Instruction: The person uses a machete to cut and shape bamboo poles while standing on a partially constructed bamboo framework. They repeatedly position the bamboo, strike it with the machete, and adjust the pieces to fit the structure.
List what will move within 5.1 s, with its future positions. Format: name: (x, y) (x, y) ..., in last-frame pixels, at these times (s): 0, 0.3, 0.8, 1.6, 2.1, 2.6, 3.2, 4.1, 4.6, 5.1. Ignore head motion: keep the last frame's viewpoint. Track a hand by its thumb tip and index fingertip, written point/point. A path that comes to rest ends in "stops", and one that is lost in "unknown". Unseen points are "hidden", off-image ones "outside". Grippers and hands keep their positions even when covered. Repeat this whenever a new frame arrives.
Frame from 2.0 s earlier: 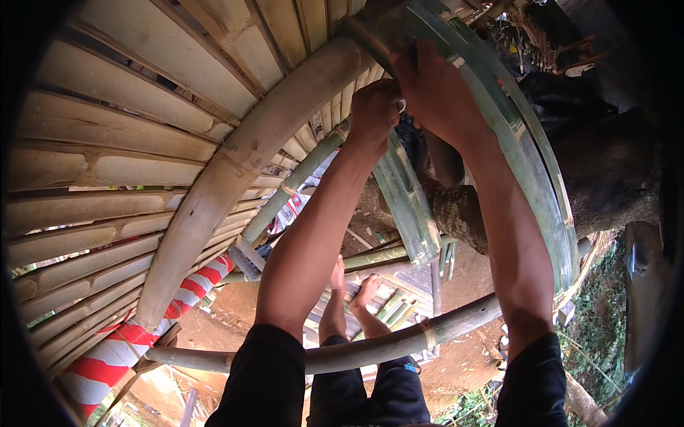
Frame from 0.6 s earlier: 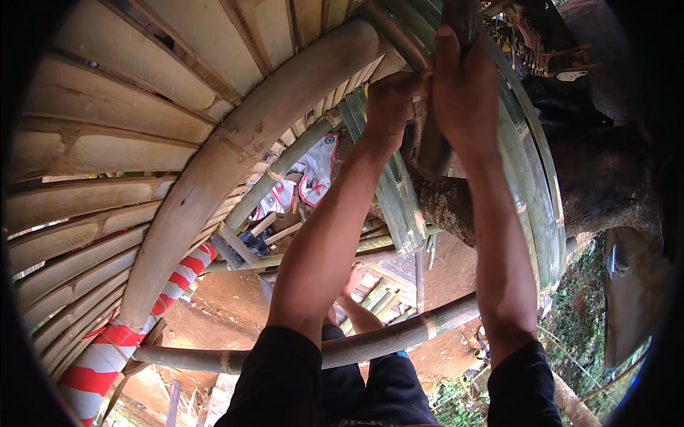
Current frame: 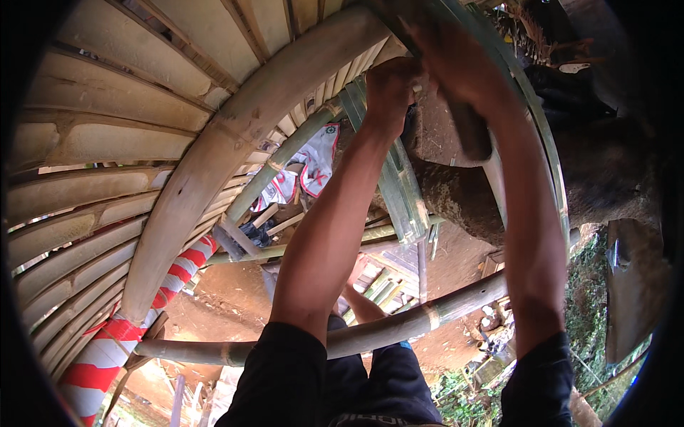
wooden-handled hatchet: (451, 85) (473, 87) (503, 76) hidden hidden hidden hidden hidden (543, 153) (543, 153)
green split bamboo slat: hidden hidden hidden (363, 307) (363, 307) (365, 310) (421, 376) (491, 328) (489, 260) (494, 262)
left hand: (422, 63)/(428, 71) (421, 60)/(422, 65) (418, 55)/(413, 62) (384, 305)/(365, 271) (397, 274)/(359, 225) (430, 288)/(402, 244) (415, 293)/(390, 275) (448, 221)/(438, 241) (415, 129)/(403, 138) (413, 126)/(403, 136)
right hand: (416, 37)/(432, 36) (445, 16)/(450, 20) (520, 112)/(528, 84) (429, 348)/(427, 345) (335, 327)/(335, 327) (339, 318)/(342, 318) (370, 382)/(374, 376) (481, 362)/(479, 344) (500, 312)/(496, 303) (504, 307)/(502, 300)

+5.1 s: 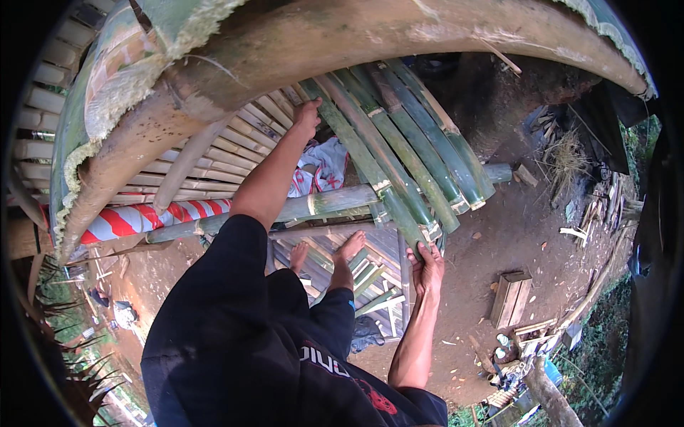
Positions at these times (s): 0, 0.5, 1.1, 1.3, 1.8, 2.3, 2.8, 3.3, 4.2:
green split bamboo slat: (370, 171) (367, 165) (363, 164) (365, 164) (366, 164) (364, 163) (359, 161) (353, 152) (358, 154)
left hand: (320, 97)/(313, 103) (323, 98)/(316, 105) (321, 97)/(316, 105) (322, 98)/(316, 107) (324, 99)/(317, 107) (322, 98)/(316, 105) (304, 95)/(300, 105) (302, 91)/(297, 102) (276, 150)/(282, 149)
right hand: (421, 244)/(422, 239) (421, 242)/(420, 235) (420, 241)/(418, 235) (420, 241)/(418, 236) (421, 243)/(421, 237) (418, 242)/(417, 236) (409, 239)/(406, 233) (404, 234)/(400, 229) (457, 258)/(458, 255)

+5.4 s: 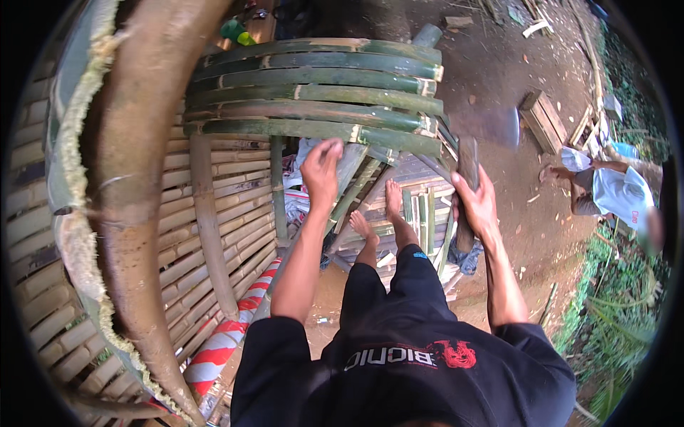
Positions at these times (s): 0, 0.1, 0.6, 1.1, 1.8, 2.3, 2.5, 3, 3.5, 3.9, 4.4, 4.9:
wooden-handled hatchet: (470, 171) (470, 202) (423, 222) (408, 205) (402, 170) (394, 154) (395, 145) (380, 153) (398, 152) (398, 162) (395, 146) (383, 144)
left hand: (337, 147)/(338, 143) (346, 132)/(347, 128) (357, 127)/(357, 124) (360, 127)/(360, 123) (361, 132)/(362, 125) (362, 132)/(362, 127) (362, 133)/(362, 127) (364, 134)/(364, 128) (363, 134)/(363, 128) (342, 133)/(335, 123) stops
right hand: (453, 176)/(459, 167) (456, 211)/(460, 203) (408, 234)/(417, 226) (396, 218)/(409, 207) (394, 189)/(409, 178) (392, 178)/(405, 161) (389, 168)/(403, 149) (385, 171)/(397, 158) (393, 176)/(407, 164) (391, 183)/(405, 172) (384, 165)/(400, 151) (385, 168)/(398, 155)

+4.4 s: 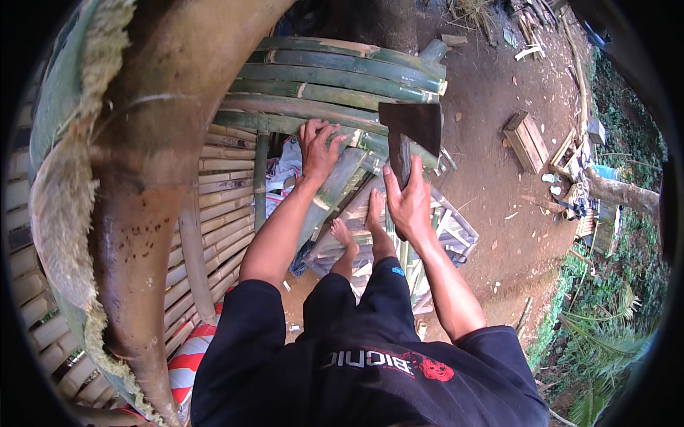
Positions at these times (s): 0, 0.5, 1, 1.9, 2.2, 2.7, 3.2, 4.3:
wooden-handled hatchet: (402, 152) (387, 150) (406, 158) (390, 157) (390, 150) (437, 192) (460, 280) (474, 287)
green split bamboo slat: (310, 129) (310, 128) (310, 130) (319, 130) (320, 132) (337, 143) stops
left hand: (343, 138)/(337, 128) (343, 139)/(337, 129) (342, 139)/(337, 127) (341, 139)/(336, 127) (338, 139)/(336, 128) (326, 217)/(322, 207) (327, 337)/(332, 329) (343, 256)/(336, 251)
right hand: (387, 171)/(403, 159) (385, 174)/(398, 162) (386, 172)/(401, 159) (379, 175)/(391, 164) (382, 171)/(394, 160) (430, 209)/(435, 193) (457, 297)/(459, 300) (469, 303)/(474, 306)

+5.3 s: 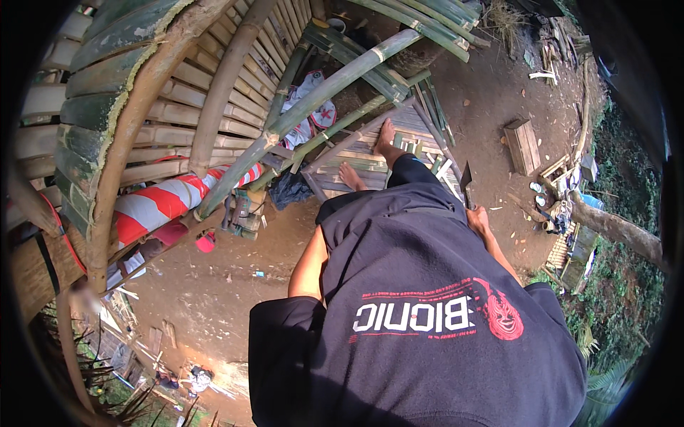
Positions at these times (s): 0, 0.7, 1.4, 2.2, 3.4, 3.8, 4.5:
wooden-handled hatchet: (468, 192) (473, 198) (469, 193) (442, 85) outside outside outside
left hand: (346, 172)/(342, 168) (344, 187)/(342, 184) (324, 239)/(326, 238) (302, 2)/(299, 3) outside stops
right hand: (465, 208)/(469, 212) (465, 210)/(471, 212) (463, 207)/(468, 207) (437, 92)/(437, 88) outside outside outside

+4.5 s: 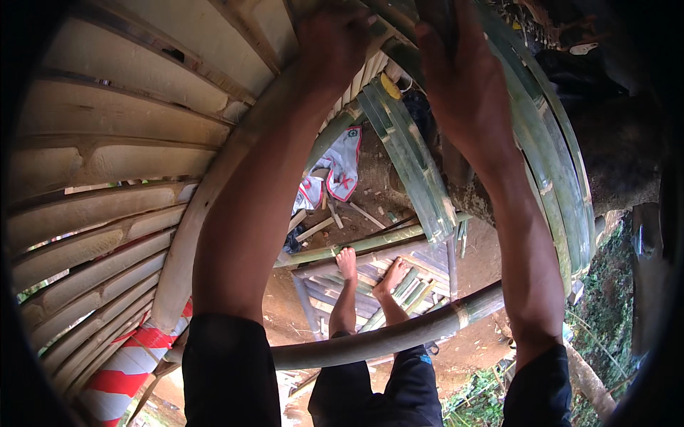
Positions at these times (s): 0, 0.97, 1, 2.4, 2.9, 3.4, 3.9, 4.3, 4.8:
wooden-handled hatchet: (447, 53) (483, 106) (482, 106) (482, 112) (489, 114) (489, 91) (472, 53) (461, 29) (450, 35)
green split bamboo slat: (406, 62) (406, 62) (406, 62) (406, 62) (406, 62) (466, 136) (479, 147) (478, 149) (483, 157)
left hand: (362, 14)/(370, 8) (359, 14)/(365, 4) (358, 13)/(365, 3) (353, 14)/(365, 9) (396, 60)/(384, 55) (434, 68)/(426, 67) (435, 72)/(425, 73) stops
right hand: (423, 43)/(442, 18) (474, 127)/(485, 101) (472, 128)/(484, 102) (471, 130)/(482, 102) (472, 129)/(480, 100) (474, 104)/(480, 77) (454, 53)/(458, 27) (434, 15)/outside (433, 27)/(439, 3)

